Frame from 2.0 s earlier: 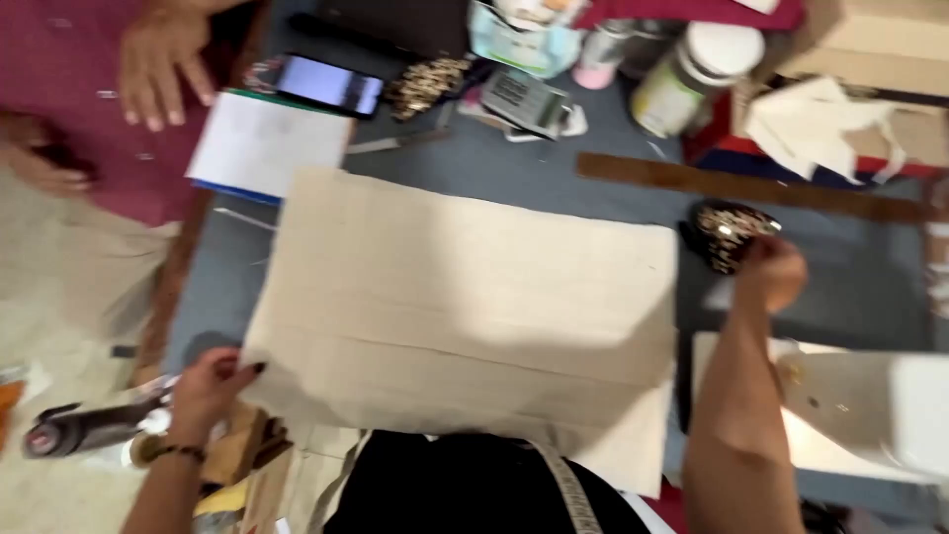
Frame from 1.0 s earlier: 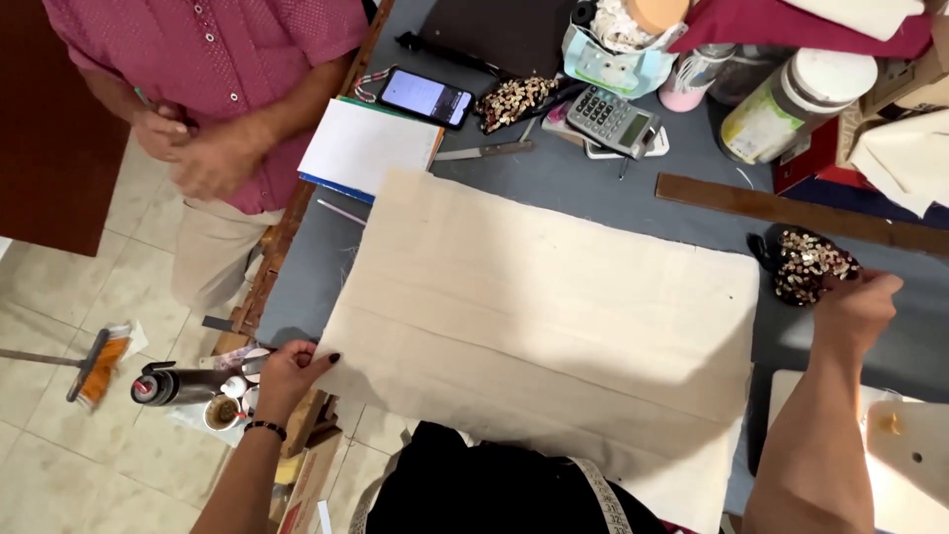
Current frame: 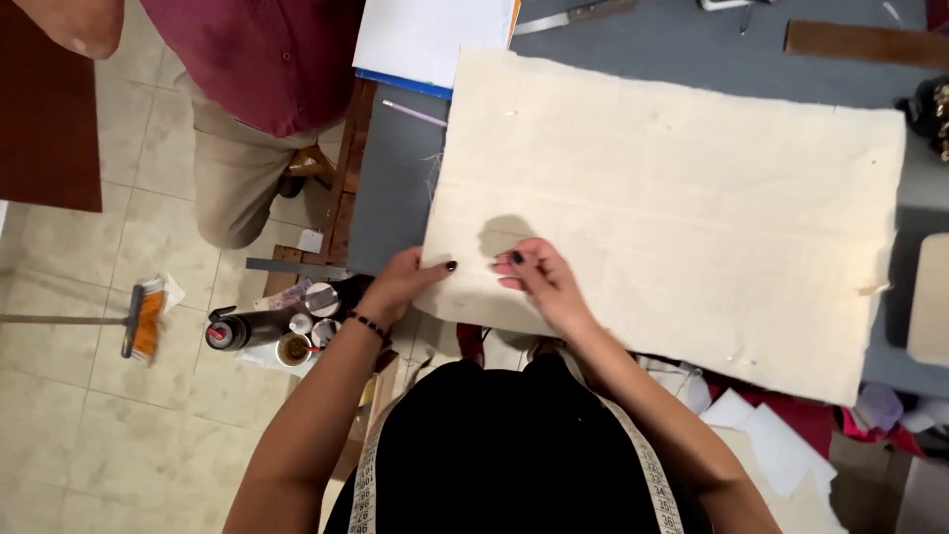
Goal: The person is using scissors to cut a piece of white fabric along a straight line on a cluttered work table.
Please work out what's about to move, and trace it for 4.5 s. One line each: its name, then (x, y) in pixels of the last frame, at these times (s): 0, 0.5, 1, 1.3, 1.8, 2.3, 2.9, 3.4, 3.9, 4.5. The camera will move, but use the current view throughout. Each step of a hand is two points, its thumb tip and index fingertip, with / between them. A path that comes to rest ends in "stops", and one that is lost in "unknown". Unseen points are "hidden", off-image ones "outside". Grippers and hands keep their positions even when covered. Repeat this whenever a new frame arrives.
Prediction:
white fabric piece: (664, 215) (637, 217) (593, 215) (616, 214) (653, 232) (721, 241) (720, 227) (707, 225) stops
left hand: (457, 268)/(449, 259) (449, 268)/(444, 250) (415, 266)/(409, 262) (608, 251)/(611, 233) (821, 295)/(827, 312) (800, 249)/(842, 255) (817, 255)/(850, 260) (812, 248)/(820, 254) (812, 247)/(817, 254) (829, 242)/(829, 250)
right hand: (518, 256)/(513, 251) (558, 287)/(558, 287) (824, 347)/(815, 344) (897, 342)/(892, 342) (836, 344)/(834, 331) (866, 288)/(856, 285) (852, 290)/(850, 290) (837, 289)/(834, 288) (825, 278)/(829, 278) (820, 281)/(823, 276)

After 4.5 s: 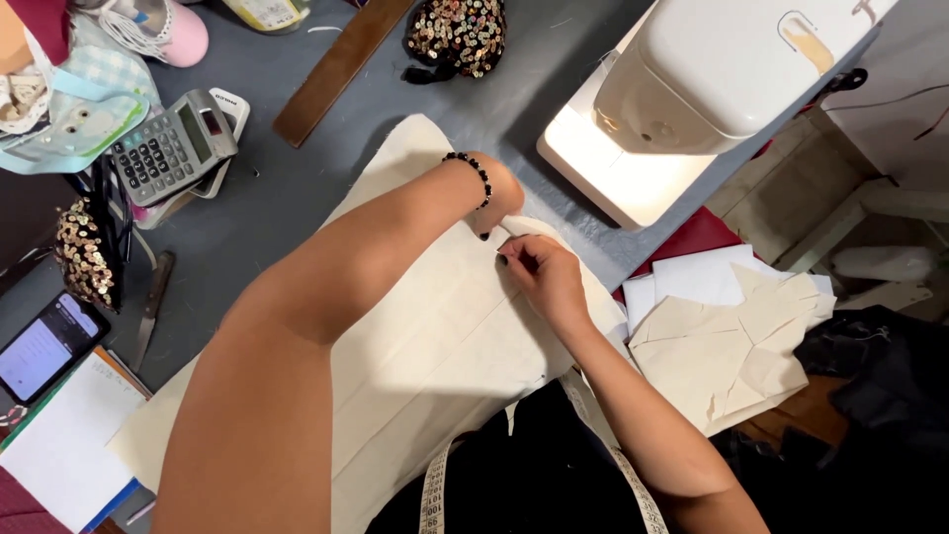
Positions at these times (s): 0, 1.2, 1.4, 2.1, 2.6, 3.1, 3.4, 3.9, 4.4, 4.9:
white fabric piece: (385, 338) (380, 360) (381, 360) (372, 362) (259, 329) (348, 375) (342, 387) (333, 416) stops
left hand: (476, 231)/(495, 216) (265, 356)/(232, 310) (262, 371)/(218, 323) (192, 423)/(175, 376) outside outside outside (390, 513)/(378, 489) (470, 306)/(443, 262) (443, 245)/(423, 200)
right hand: (506, 262)/(504, 256) (477, 193)/(489, 152) (461, 183)/(471, 153) (429, 148)/(430, 132) (612, 216)/(580, 182) (585, 293)/(566, 314) (601, 313)/(579, 323) (609, 342)/(598, 333) (448, 312)/(431, 257) (459, 275)/(465, 208)

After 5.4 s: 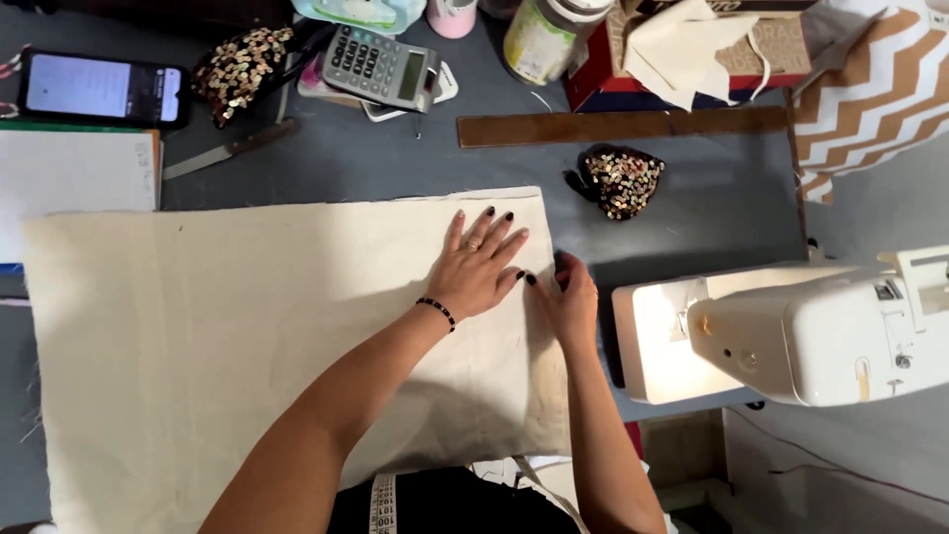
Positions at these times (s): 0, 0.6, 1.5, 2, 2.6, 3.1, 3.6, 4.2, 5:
white fabric piece: (297, 356) (293, 348) (325, 330) (320, 326) (325, 327) (331, 329) (324, 337) stops
left hand: (520, 273)/(523, 235) (501, 265)/(501, 269) (510, 281)/(509, 271) (530, 319)/(524, 324) (532, 324)/(533, 322) (550, 363)/(562, 321) (433, 480)/(460, 426) (255, 507)/(312, 464) (188, 522)/(234, 479)
right hand: (532, 277)/(564, 260) (516, 299)/(513, 286) (574, 344)/(566, 337) (558, 338)/(565, 318) (583, 348)/(591, 334) (563, 419)/(577, 404) (551, 440)/(543, 419) (585, 441)/(556, 428) (469, 332)/(485, 279)

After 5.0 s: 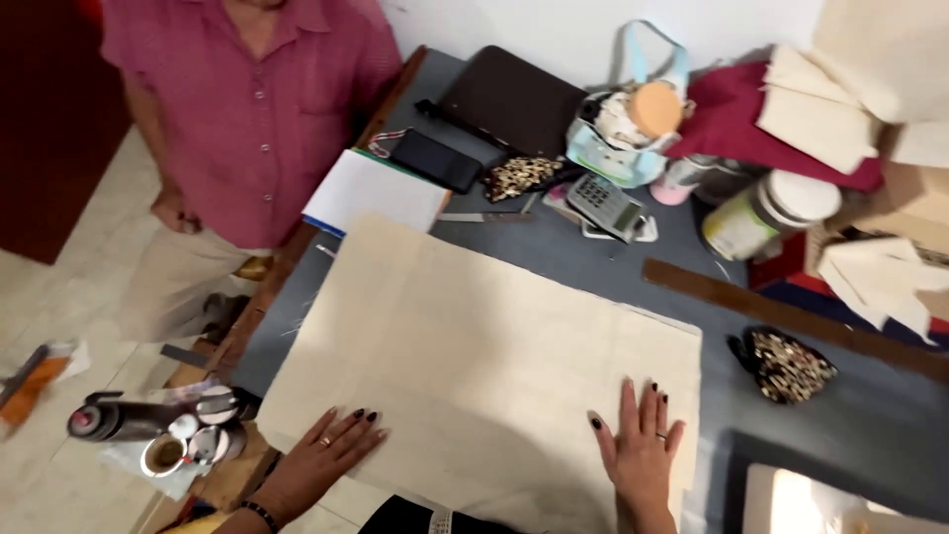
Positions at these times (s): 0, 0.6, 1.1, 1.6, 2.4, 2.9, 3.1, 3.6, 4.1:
white fabric piece: (482, 386) (482, 386) (482, 386) (482, 386) (482, 386) (482, 386) (482, 386) (470, 411) (476, 416)
left hand: (333, 452)/(386, 434) (321, 440)/(348, 415) unknown
right hand: (594, 425)/(627, 386) (586, 409)/(620, 376) (613, 454)/(649, 419) outside outside outside outside outside outside

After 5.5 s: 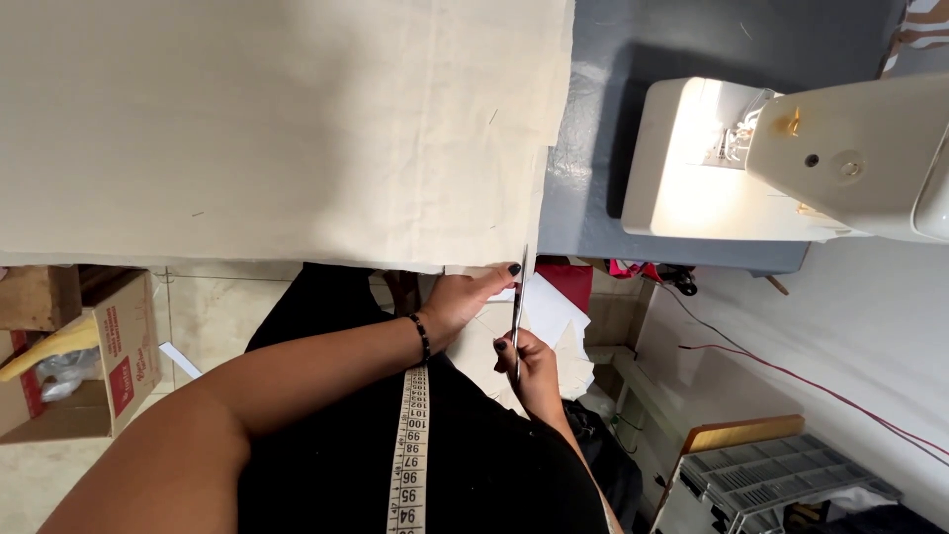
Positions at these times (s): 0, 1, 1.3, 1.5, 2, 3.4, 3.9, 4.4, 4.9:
white fabric piece: (267, 131) (262, 121) (266, 110) (266, 104) (262, 100) (260, 72) stops
metal scissors: (519, 309) (521, 285) (523, 268) (528, 252) (524, 256) (527, 228) (527, 237) (530, 224) (531, 227)
left hand: (519, 272)/(513, 277) (516, 277)/(510, 281) (507, 279)/(502, 279) (503, 295)/(501, 291) (505, 286)/(502, 283) (495, 303)/(489, 285) (500, 300)/(493, 283) (495, 312)/(488, 297) (498, 306)/(491, 296)
right hand: (494, 336)/(496, 357) (493, 312)/(497, 337) (494, 304)/(495, 322) (504, 289)/(502, 304) (498, 289)/(501, 316) (508, 266)/(505, 289) (504, 269)/(498, 294) (509, 257)/(506, 279) (512, 256)/(505, 285)

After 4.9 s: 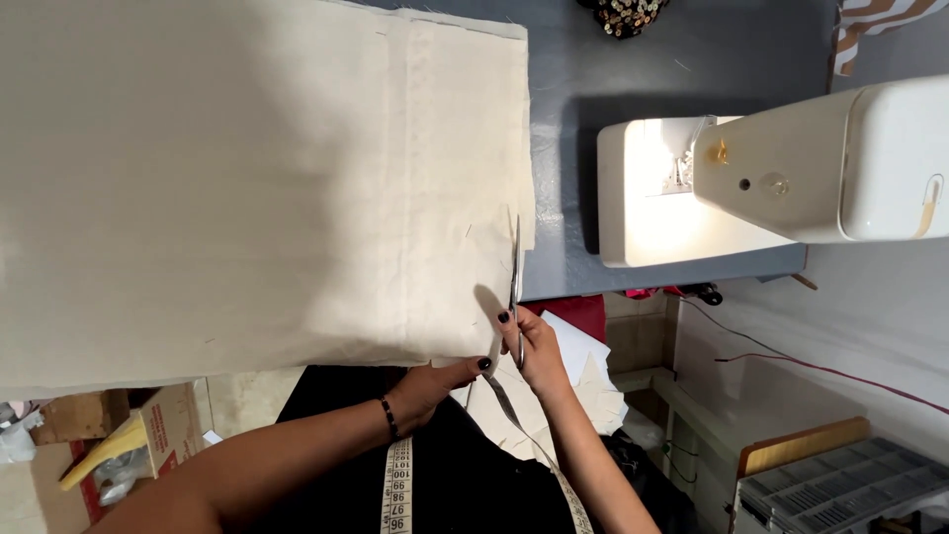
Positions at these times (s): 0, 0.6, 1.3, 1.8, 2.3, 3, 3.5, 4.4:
white fabric piece: (252, 187) (246, 191) (247, 192) (246, 199) (223, 198) (231, 193) (254, 182) (218, 173)
metal scissors: (515, 279) (513, 283) (516, 282) (516, 280) (523, 286) (520, 284) (518, 287) (518, 298)
left hand: (494, 361)/(489, 350) (484, 377)/(490, 367) (479, 379)/(483, 372) (470, 385)/(473, 368) (424, 430)/(439, 431) (510, 129)/(507, 98) (523, 122)/(532, 110) (477, 140)/(492, 154)
right hand: (501, 310)/(500, 338) (497, 312)/(509, 339) (497, 314)/(502, 346) (498, 309)/(505, 341) (508, 311)/(514, 348) (495, 316)/(512, 335) (498, 319)/(512, 338) (504, 338)/(532, 327)

